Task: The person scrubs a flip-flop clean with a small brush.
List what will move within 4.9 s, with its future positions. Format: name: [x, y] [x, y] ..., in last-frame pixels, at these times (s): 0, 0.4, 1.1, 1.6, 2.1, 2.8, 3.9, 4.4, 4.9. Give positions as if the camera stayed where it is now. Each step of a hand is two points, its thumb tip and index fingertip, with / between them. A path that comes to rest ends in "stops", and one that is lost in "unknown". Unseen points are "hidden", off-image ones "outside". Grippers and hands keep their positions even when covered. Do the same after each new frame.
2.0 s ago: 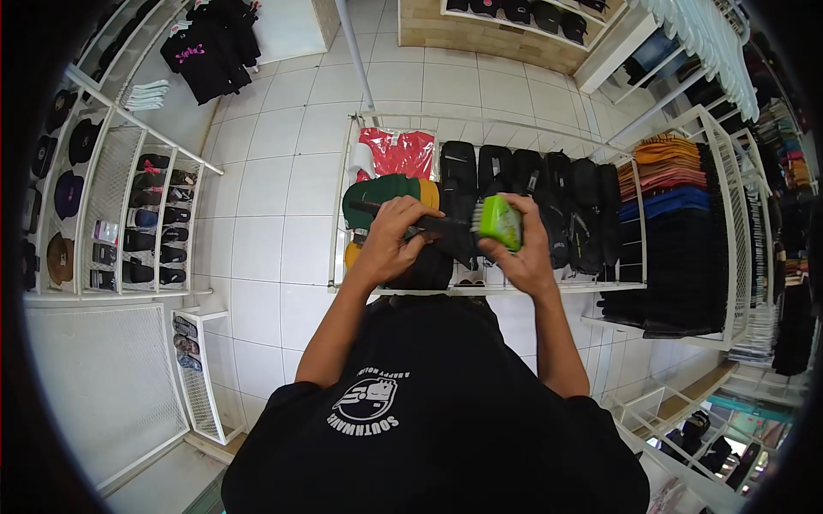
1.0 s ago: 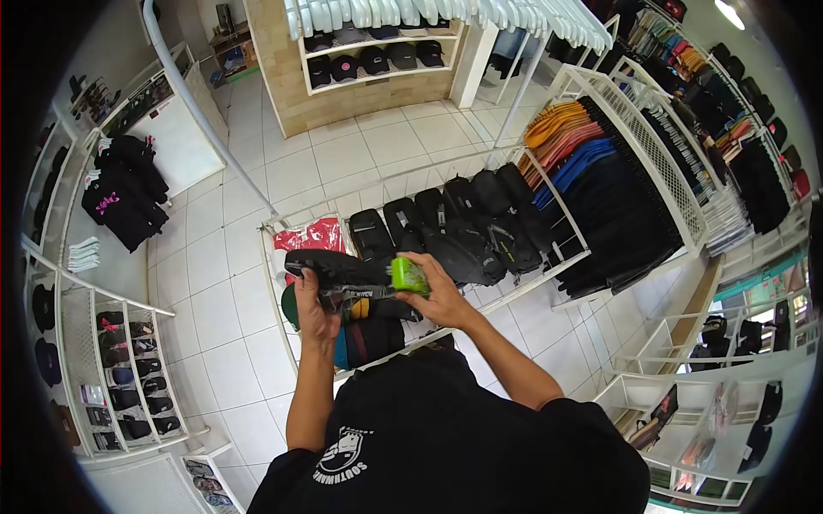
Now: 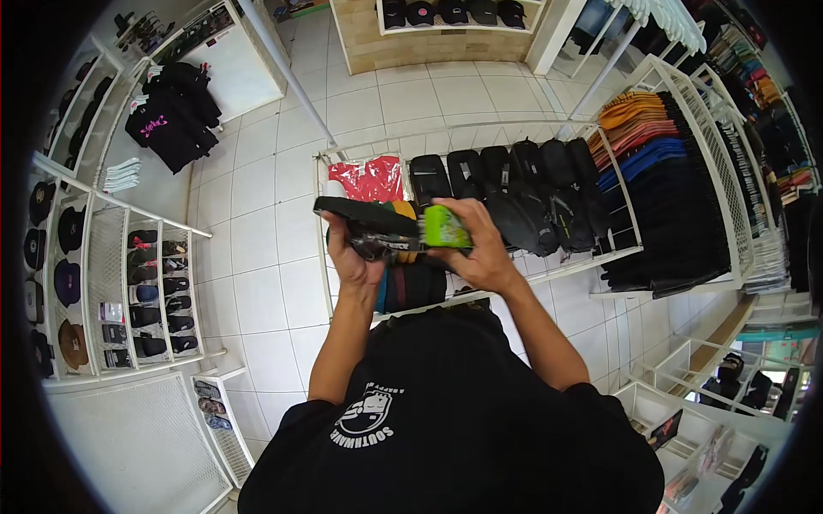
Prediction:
black and grey patterned flip-flop: [373, 224] [387, 218] [434, 234] [411, 215] [380, 225] [371, 222] [396, 259] [433, 264] [454, 272]
small green scrub brush: [444, 227] [484, 229] [495, 213] [457, 230] [459, 226] [453, 244] [393, 163] [422, 163] [428, 227]
left hand: [317, 216]/[350, 205] [316, 203]/[346, 194] [432, 251]/[430, 233] [416, 229]/[408, 211] [369, 216]/[366, 200] [318, 200]/[352, 187] [354, 224]/[396, 214] [434, 257]/[405, 224] [478, 263]/[414, 232]
right hand: [437, 252]/[443, 202] [461, 247]/[477, 217] [474, 234]/[487, 194] [448, 246]/[460, 204] [445, 241]/[451, 207] [423, 268]/[436, 232] [386, 188]/[390, 142] [412, 182]/[412, 139] [436, 236]/[414, 180]

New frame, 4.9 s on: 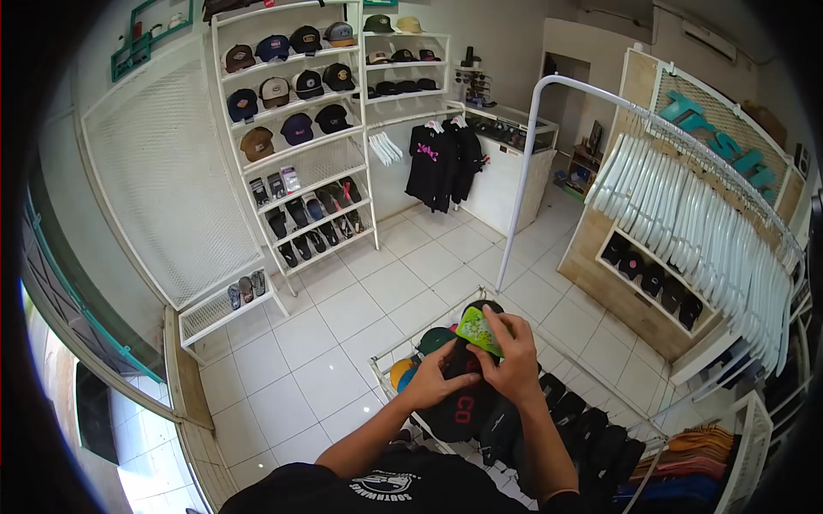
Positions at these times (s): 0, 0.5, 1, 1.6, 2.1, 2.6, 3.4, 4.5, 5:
black and grey patterned flip-flop: [465, 375] [482, 391] [508, 402] [504, 417] [484, 433] [484, 438] [499, 408] [495, 386] [492, 380]
small green scrub brush: [480, 330] [515, 341] [570, 368] [562, 381] [519, 392] [522, 400] [518, 399] [510, 410] [506, 423]
left hand: [479, 382]/[473, 340] [497, 391]/[491, 339] [511, 411]/[517, 363] [511, 425]/[520, 379] [500, 434]/[509, 388] [493, 425]/[510, 389] [495, 378]/[506, 375] [492, 360]/[497, 372] [479, 356]/[488, 364]
right hand: [478, 341]/[495, 303] [506, 354]/[530, 322] [551, 379]/[580, 357] [545, 393]/[571, 369] [517, 400]/[541, 370] [513, 411]/[537, 381] [503, 410]/[531, 382] [488, 427]/[511, 398] [498, 433]/[521, 408]

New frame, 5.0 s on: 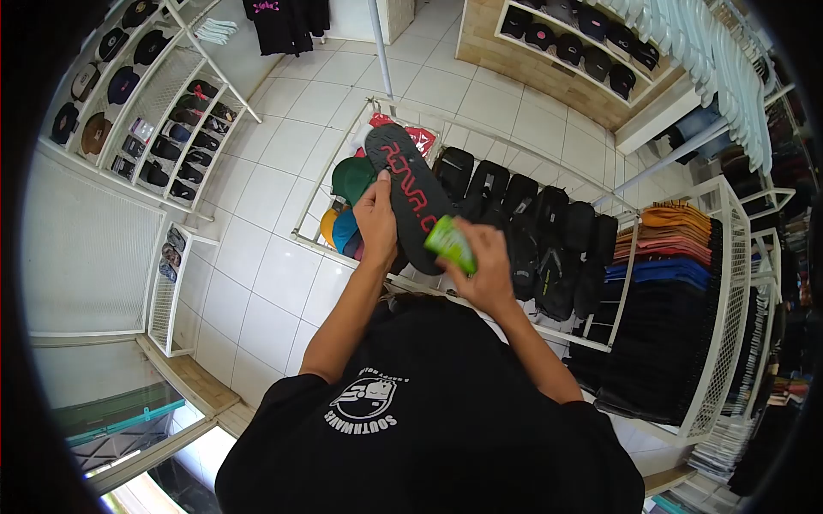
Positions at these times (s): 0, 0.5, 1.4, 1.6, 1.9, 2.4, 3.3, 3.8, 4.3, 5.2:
black and grey patterned flip-flop: [411, 197] [416, 191] [446, 207] [447, 205] [450, 213] [430, 208] [397, 208] [375, 199] [339, 182] [334, 194]
small green scrub brush: [450, 244] [460, 250] [470, 224] [475, 193] [486, 203] [494, 208] [461, 248] [404, 211] [399, 131] [392, 152]
left hand: [382, 174]/[398, 179] [380, 173]/[398, 176] [424, 182]/[434, 200] [421, 176]/[430, 201] [422, 185]/[432, 207] [398, 180]/[419, 181] [368, 172]/[398, 174] [358, 170]/[390, 171] [331, 160]/[363, 160] [320, 186]/[332, 188]
right hand: [447, 260]/[459, 219] [454, 262]/[467, 225] [461, 234]/[481, 196] [464, 214]/[485, 177] [473, 223]/[494, 189] [479, 228]/[496, 194] [458, 265]/[466, 225] [399, 232]/[408, 183] [389, 141]/[405, 118] [390, 155]/[400, 141]

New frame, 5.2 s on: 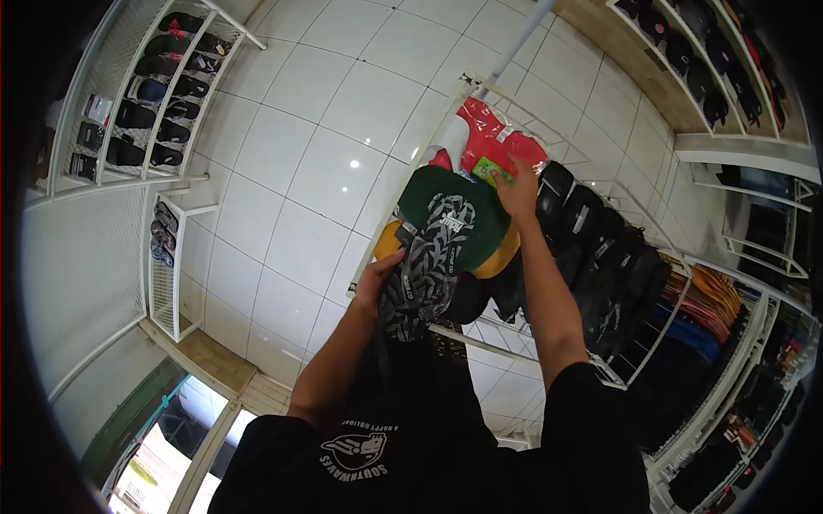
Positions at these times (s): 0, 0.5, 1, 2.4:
black and grey patterned flip-flop: [426, 267] [468, 347] [370, 408] [142, 341]
small green scrub brush: [491, 171] [494, 192] [494, 192] hidden
left hand: [401, 250]/[419, 251] [414, 329]/[432, 331] [311, 392]/[302, 366] [139, 349]/[135, 343]
right hand: [489, 177]/[504, 156] [532, 343]/[540, 319] [421, 439]/[432, 414] [159, 353]/[159, 337]

